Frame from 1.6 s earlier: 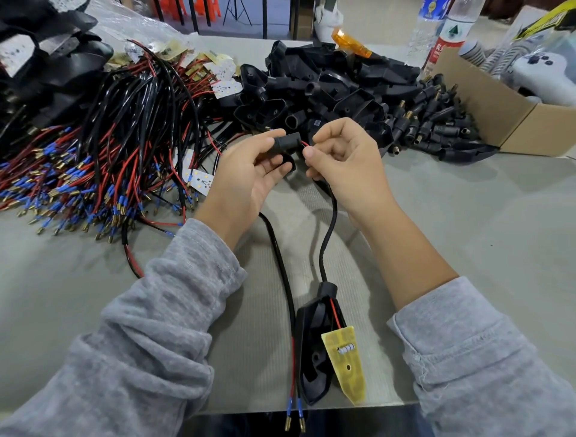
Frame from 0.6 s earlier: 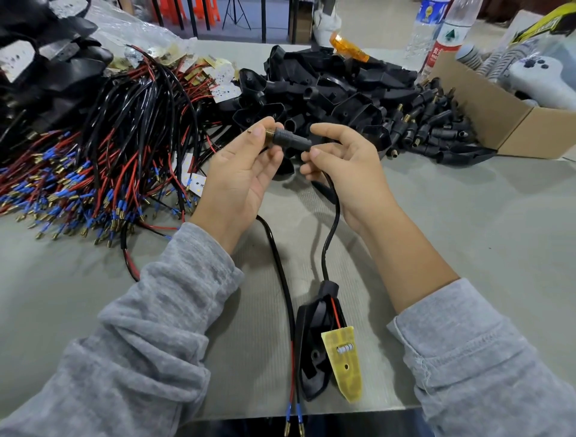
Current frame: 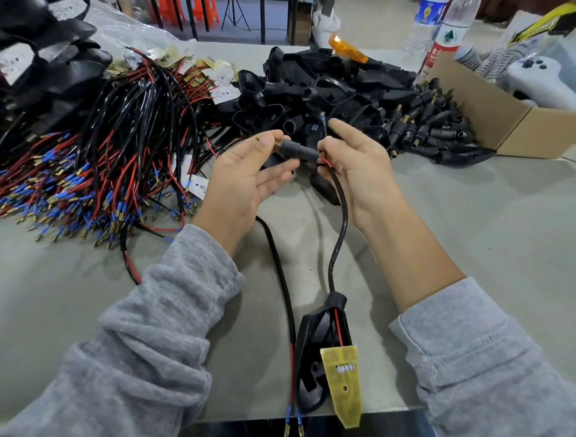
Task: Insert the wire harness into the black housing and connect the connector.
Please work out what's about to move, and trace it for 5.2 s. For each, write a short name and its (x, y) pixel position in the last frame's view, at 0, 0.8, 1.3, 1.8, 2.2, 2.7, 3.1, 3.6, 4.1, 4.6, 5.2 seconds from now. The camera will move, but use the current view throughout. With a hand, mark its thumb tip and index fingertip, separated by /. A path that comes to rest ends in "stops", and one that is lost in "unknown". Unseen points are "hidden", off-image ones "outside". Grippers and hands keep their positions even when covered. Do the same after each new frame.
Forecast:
black cylindrical connector with brass thread: (298, 151) (278, 146) (280, 147) (282, 147) (285, 148) (282, 149) (286, 153) (286, 148) (292, 149) (293, 150) (286, 145)
wire harness with yellow and white LED board: (342, 383) (341, 353) (339, 353) (337, 356) (339, 364) (342, 367) (340, 363) (339, 361) (339, 359) (338, 367) (338, 350)
left hand: (269, 136)/(282, 135) (252, 139)/(262, 144) (249, 134)/(263, 136) (251, 135)/(266, 135) (254, 137)/(267, 137) (253, 139)/(265, 139) (259, 141)/(269, 142) (259, 140)/(269, 140) (280, 153)/(273, 142) (280, 153)/(274, 146) (273, 146)/(268, 143)
right hand: (324, 143)/(327, 124) (335, 129)/(333, 136) (314, 160)/(314, 166) (315, 156)/(313, 161) (318, 156)/(315, 161) (324, 149)/(310, 131) (318, 157)/(323, 132) (322, 150)/(320, 149) (323, 155)/(315, 148) (319, 156)/(324, 122) (304, 159)/(312, 153)

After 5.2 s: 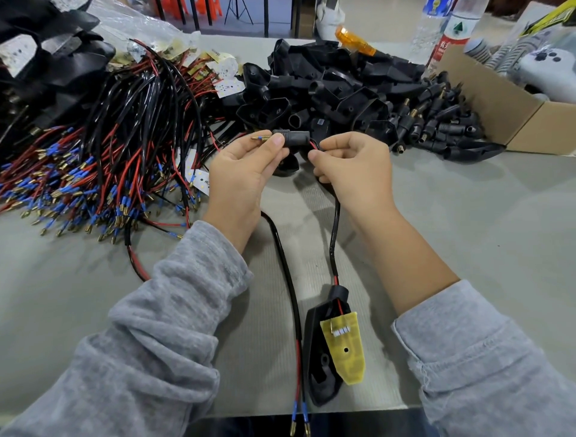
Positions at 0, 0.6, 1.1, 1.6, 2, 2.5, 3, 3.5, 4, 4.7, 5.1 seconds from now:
black cylindrical connector with brass thread: (292, 139) (299, 139) (299, 135) (282, 138) (280, 143) (275, 141) (272, 145) (282, 140) (287, 141) (283, 146) (282, 146)
black plastic lamp housing: (324, 349) (325, 337) (332, 333) (335, 333) (337, 335) (339, 318) (340, 313) (340, 310) (341, 306) (343, 296) (342, 288)
wire harness with yellow and white LED board: (343, 346) (344, 338) (346, 326) (356, 332) (369, 338) (365, 315) (368, 315) (367, 315) (368, 313) (370, 297) (366, 286)
left hand: (279, 140)/(274, 137) (285, 145)/(279, 134) (286, 150)/(281, 127) (258, 125)/(272, 127) (256, 127)/(273, 126) (243, 125)/(257, 116) (242, 133)/(255, 133) (257, 129)/(262, 125) (256, 128)/(262, 121) (255, 129)/(260, 131) (254, 128)/(261, 132)
right hand: (310, 153)/(318, 147) (330, 153)/(328, 133) (323, 144)/(320, 142) (309, 147)/(308, 141) (302, 150)/(302, 153) (307, 153)/(304, 162) (303, 153)/(302, 160) (310, 152)/(306, 155) (311, 153)/(307, 154) (305, 155)/(311, 146) (305, 155)/(304, 165)

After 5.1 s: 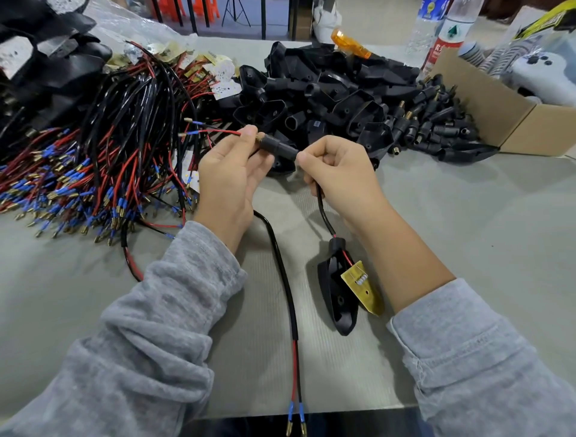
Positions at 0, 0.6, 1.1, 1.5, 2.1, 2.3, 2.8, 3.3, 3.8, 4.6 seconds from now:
black cylindrical connector with brass thread: (279, 148) (280, 146) (284, 145) (277, 147) (288, 146) (282, 149) (296, 148) (261, 141) (266, 137) (248, 129)
black plastic lamp housing: (338, 288) (339, 272) (339, 266) (338, 257) (341, 253) (337, 248) (335, 210) (303, 195) (328, 176) (309, 162)
wire harness with yellow and white LED board: (362, 287) (359, 268) (360, 266) (356, 254) (356, 253) (349, 242) (345, 199) (307, 181) (327, 149) (310, 150)
left hand: (250, 131)/(258, 135) (258, 130)/(262, 133) (263, 134)/(264, 127) (258, 132)/(265, 131) (260, 127)/(275, 127) (238, 119)/(253, 122) (272, 127)/(280, 134) (253, 128)/(258, 125) (256, 127)/(263, 121) (287, 142)/(290, 138)
right hand: (301, 156)/(301, 167) (302, 156)/(298, 165) (304, 159)/(302, 166) (298, 167)/(296, 171) (292, 152)/(289, 163) (292, 153)/(291, 179) (307, 152)/(300, 173) (302, 166)/(296, 162) (313, 148)/(307, 142) (308, 156)/(301, 147)

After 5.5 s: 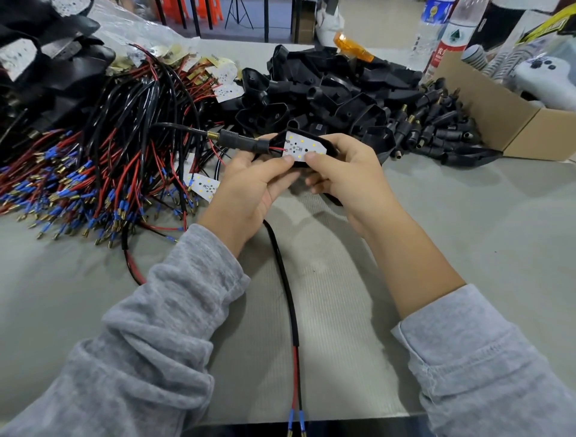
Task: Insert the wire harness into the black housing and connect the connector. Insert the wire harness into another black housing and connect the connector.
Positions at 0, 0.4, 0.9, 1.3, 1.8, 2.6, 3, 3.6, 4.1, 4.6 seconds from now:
black cylindrical connector with brass thread: (236, 141) (282, 161) (301, 153) (212, 82) (90, 83) hidden hidden hidden hidden hidden
black plastic lamp housing: (301, 150) (348, 130) (355, 120) (286, 19) (137, 34) (20, 3) (21, 8) stops
wire harness with yellow and white LED board: (303, 148) (344, 133) (352, 124) (288, 20) (144, 43) (33, 2) stops
left hand: (289, 161)/(283, 144) (322, 182)/(320, 204) (322, 152)/(321, 157) (258, 0)/(269, 71) (105, 55)/(119, 92) (18, 33)/(4, 45) (82, 11)/(102, 12) (217, 164)/(224, 144) (216, 137)/(202, 129) (211, 103)/(217, 104)
right hand: (308, 160)/(305, 151) (343, 131)/(348, 127) (350, 119)/(354, 119) (282, 7)/(284, 24) (159, 56)/(150, 68) (190, 111)/(171, 110) (237, 117)/(219, 114) (284, 156)/(270, 159) (296, 150)/(279, 153) (289, 163)/(271, 167)

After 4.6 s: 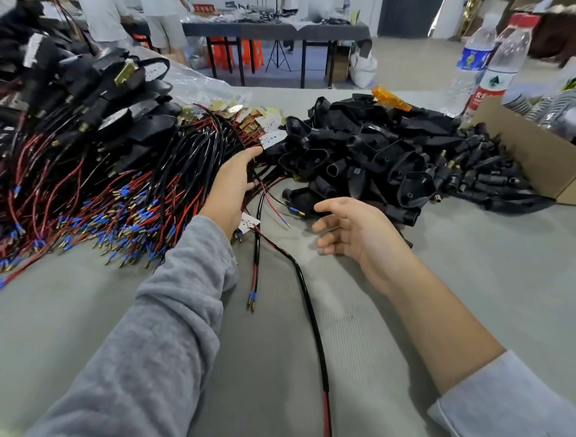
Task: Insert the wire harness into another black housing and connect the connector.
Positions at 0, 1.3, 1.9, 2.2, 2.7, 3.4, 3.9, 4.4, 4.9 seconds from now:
wire harness with yellow and white LED board: hidden (253, 144) (305, 187) (309, 186) (318, 189) (388, 141) (365, 145) (352, 158) (338, 151)
black plastic lamp housing: (378, 234) (378, 234) (378, 234) (378, 234) (378, 234) (378, 234) (378, 234) (378, 234) (354, 218)
tangled wire harnesses with yellow boards: hidden (284, 144) (343, 166) (344, 179) (354, 171) (313, 138) (350, 214) (351, 208) (351, 208)
left hand: (260, 150)/(264, 150) (351, 198)/(358, 188) (387, 252)/(387, 262) (370, 217)/(372, 226) (274, 173)/(286, 169) (263, 173)/(291, 185) (315, 190)/(320, 206) (370, 248)/(383, 209) (364, 217)/(350, 190)
right hand: (329, 207)/(312, 210) (359, 179)/(333, 183) (384, 168)/(365, 169) (383, 189)/(370, 174) (378, 181)/(369, 189) (423, 185)/(409, 185) (411, 175)/(397, 176) (400, 181)/(388, 173) (393, 178)/(388, 183)

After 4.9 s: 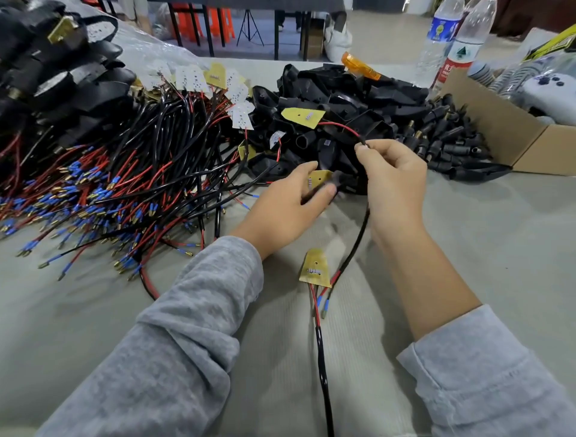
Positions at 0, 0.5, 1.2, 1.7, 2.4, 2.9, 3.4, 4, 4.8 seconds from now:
wire harness with yellow and white LED board: (303, 117) (382, 120) (526, 122) (477, 224) (480, 225) (490, 222) (489, 223) (489, 224) (479, 224)
black plastic lamp housing: (322, 187) (300, 174) (316, 197) (313, 189) (295, 170) (297, 168) (311, 182) (314, 166) (322, 166)
left hand: (332, 186)/(318, 161) (303, 161)/(311, 181) (322, 175)/(320, 202) (317, 166)/(333, 187) (299, 178)/(283, 149) (301, 173)/(295, 156) (313, 180)/(319, 177) (317, 199)/(318, 154) (327, 194)/(334, 174)
right hand: (360, 145)/(354, 150) (386, 132)/(391, 154) (336, 156)/(326, 159) (327, 161)/(320, 171) (348, 140)/(336, 158) (343, 147)/(334, 153) (343, 148)/(338, 148) (332, 155)/(328, 164) (334, 150)/(330, 176)

